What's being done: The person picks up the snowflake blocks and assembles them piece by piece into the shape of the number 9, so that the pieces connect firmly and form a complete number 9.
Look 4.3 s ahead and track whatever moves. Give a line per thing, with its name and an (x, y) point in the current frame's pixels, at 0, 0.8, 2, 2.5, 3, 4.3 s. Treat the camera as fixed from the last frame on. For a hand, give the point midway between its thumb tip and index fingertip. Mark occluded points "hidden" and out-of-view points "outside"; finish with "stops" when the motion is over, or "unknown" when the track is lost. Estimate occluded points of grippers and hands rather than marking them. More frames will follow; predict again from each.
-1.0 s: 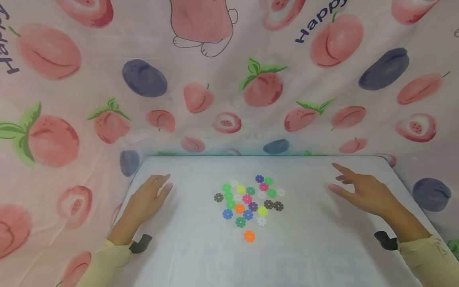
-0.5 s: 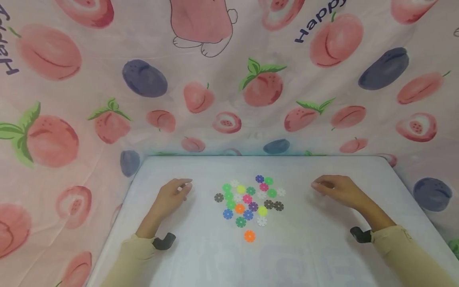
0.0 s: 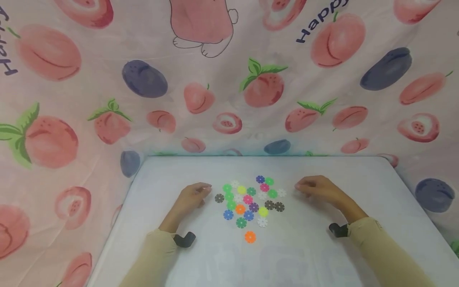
brown snowflake block: (219, 199) (220, 198) (218, 195) (219, 190) (231, 195) (242, 198)
white snowflake block: (282, 193) (282, 192) (283, 193) (282, 191) (269, 191) (251, 198)
left hand: (212, 187) (221, 194) (218, 197) (222, 192) (231, 195) (243, 198)
right hand: (297, 188) (282, 188) (285, 193) (283, 190) (271, 191) (255, 199)

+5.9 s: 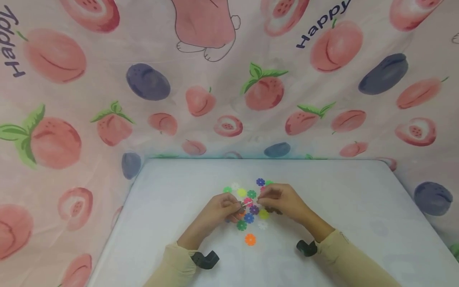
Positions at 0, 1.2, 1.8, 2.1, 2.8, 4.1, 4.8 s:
brown snowflake block: hidden (278, 209) (279, 206) (270, 206) (257, 209) stops
right hand: (259, 200) (280, 208) (282, 205) (274, 205) (260, 209) (257, 205) (257, 206)

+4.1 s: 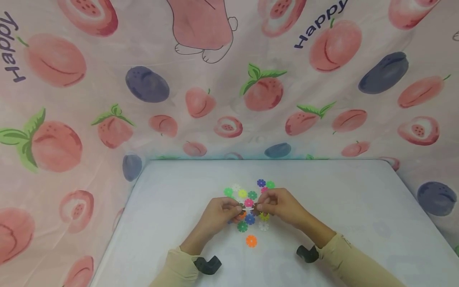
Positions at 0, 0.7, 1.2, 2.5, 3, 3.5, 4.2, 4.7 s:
brown snowflake block: (256, 209) (256, 210) (255, 210) (242, 199) (241, 202) (241, 202) (243, 202) (246, 206)
brown snowflake block: hidden hidden hidden (271, 209) (269, 207) (266, 205) (255, 200) (254, 204)
right hand: (258, 207) (257, 207) (256, 208) (268, 202) (271, 208) (267, 203) (258, 201) (258, 206)

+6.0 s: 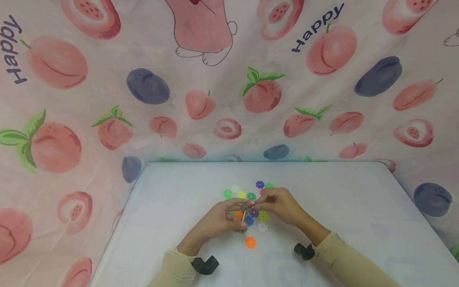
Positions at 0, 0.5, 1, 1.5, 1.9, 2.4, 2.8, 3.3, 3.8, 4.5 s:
brown snowflake block: (242, 227) (240, 228) (241, 228) (241, 227) (239, 231) (231, 231) stops
white snowflake block: (244, 216) (240, 219) (238, 219) (238, 219) (237, 222) (233, 223) (233, 220) stops
brown snowflake block: (245, 207) (238, 209) (236, 210) (237, 210) (237, 213) (235, 214) (237, 212) (238, 213) stops
brown snowflake block: (251, 205) (242, 205) (241, 203) (241, 202) (241, 206) (242, 211) (244, 211) stops
yellow snowflake block: (263, 217) (263, 217) (263, 217) (262, 215) (263, 215) (263, 213) (258, 209) (254, 211) stops
left hand: (250, 212) (243, 210) (237, 209) (238, 209) (238, 212) (239, 212) (241, 209) stops
right hand: (256, 207) (258, 204) (262, 214) (263, 215) (264, 215) (264, 210) (260, 207) (257, 209) stops

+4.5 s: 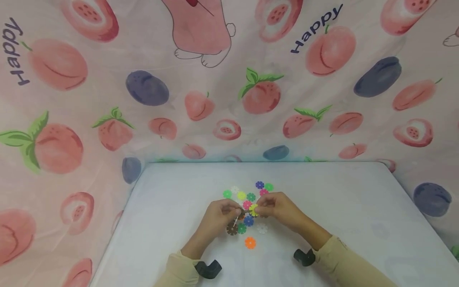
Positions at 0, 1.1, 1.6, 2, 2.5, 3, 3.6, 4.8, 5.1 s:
brown snowflake block: (232, 229) (244, 234) (245, 235) (246, 236) (245, 238) (244, 237) (245, 241) (241, 246) (241, 246)
white snowflake block: (236, 221) (241, 226) (241, 226) (241, 227) (240, 229) (240, 228) (242, 231) (240, 235) (239, 236)
yellow snowflake block: (253, 210) (244, 202) (243, 202) (243, 204) (241, 207) (242, 206) (246, 209) (248, 214) (247, 214)
green snowflake block: hidden hidden (272, 199) (272, 200) (268, 204) (262, 205) (256, 207) (255, 212) (255, 211)
right hand: (256, 210) (272, 198) (273, 197) (274, 200) (273, 204) (267, 205) (260, 208) (258, 213) (258, 213)

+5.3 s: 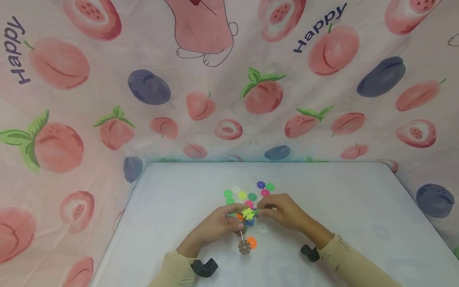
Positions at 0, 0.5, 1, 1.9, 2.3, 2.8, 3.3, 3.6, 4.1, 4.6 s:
brown snowflake block: (245, 247) (249, 242) (247, 238) (252, 241) (253, 241) (239, 249) (239, 249) (236, 250) (233, 248) (237, 249)
white snowflake block: (242, 237) (244, 234) (241, 232) (244, 236) (245, 236) (234, 240) (235, 239) (233, 240) (231, 239) (234, 241)
yellow snowflake block: (248, 214) (242, 209) (236, 208) (237, 213) (238, 214) (238, 217) stops
green snowflake block: (255, 211) (246, 204) (238, 203) (239, 207) (240, 207) (242, 211) stops
white snowflake block: (263, 228) (263, 228) (263, 228) (262, 223) (259, 214) (254, 206) (253, 208) stops
left hand: (248, 216) (245, 209) (241, 210) (238, 210) (239, 209) stops

